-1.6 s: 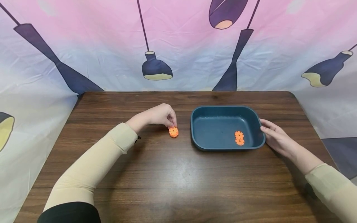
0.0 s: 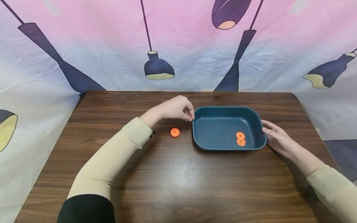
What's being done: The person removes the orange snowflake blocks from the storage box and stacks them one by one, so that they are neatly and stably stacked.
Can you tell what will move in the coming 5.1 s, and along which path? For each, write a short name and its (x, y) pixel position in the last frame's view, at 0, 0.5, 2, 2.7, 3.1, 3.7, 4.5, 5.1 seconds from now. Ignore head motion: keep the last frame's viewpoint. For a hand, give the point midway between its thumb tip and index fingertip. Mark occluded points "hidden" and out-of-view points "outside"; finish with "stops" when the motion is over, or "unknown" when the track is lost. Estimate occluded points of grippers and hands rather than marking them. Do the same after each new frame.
orange snowflake block: (240, 136) (240, 136) (240, 136) (240, 136) (240, 137) (239, 138) (237, 134) (225, 125)
left hand: (187, 120) (201, 121) (234, 134) (240, 138) (238, 139) (237, 140) (235, 133) (222, 123)

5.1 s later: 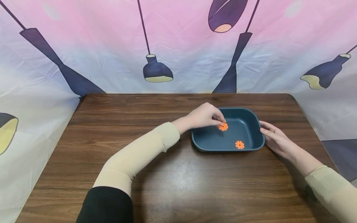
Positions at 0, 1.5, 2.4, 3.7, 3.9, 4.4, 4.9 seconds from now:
orange snowflake block: (223, 126) (179, 127) (174, 132) stops
left hand: (220, 124) (176, 123) (171, 129) (171, 130) (171, 129) (176, 124) (194, 121)

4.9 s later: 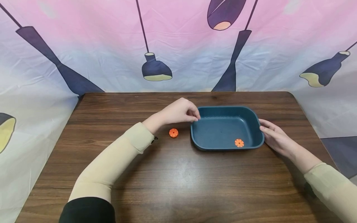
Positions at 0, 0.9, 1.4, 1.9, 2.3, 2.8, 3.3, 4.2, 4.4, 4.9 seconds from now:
orange snowflake block: (239, 143) (239, 143) (239, 143) (239, 143) (239, 143) (239, 143) (238, 144) (228, 141) (225, 138) (214, 128)
left hand: (194, 120) (216, 128) (227, 132) (233, 137) (237, 142) (238, 145) (238, 146) (228, 138) (225, 136) (211, 125)

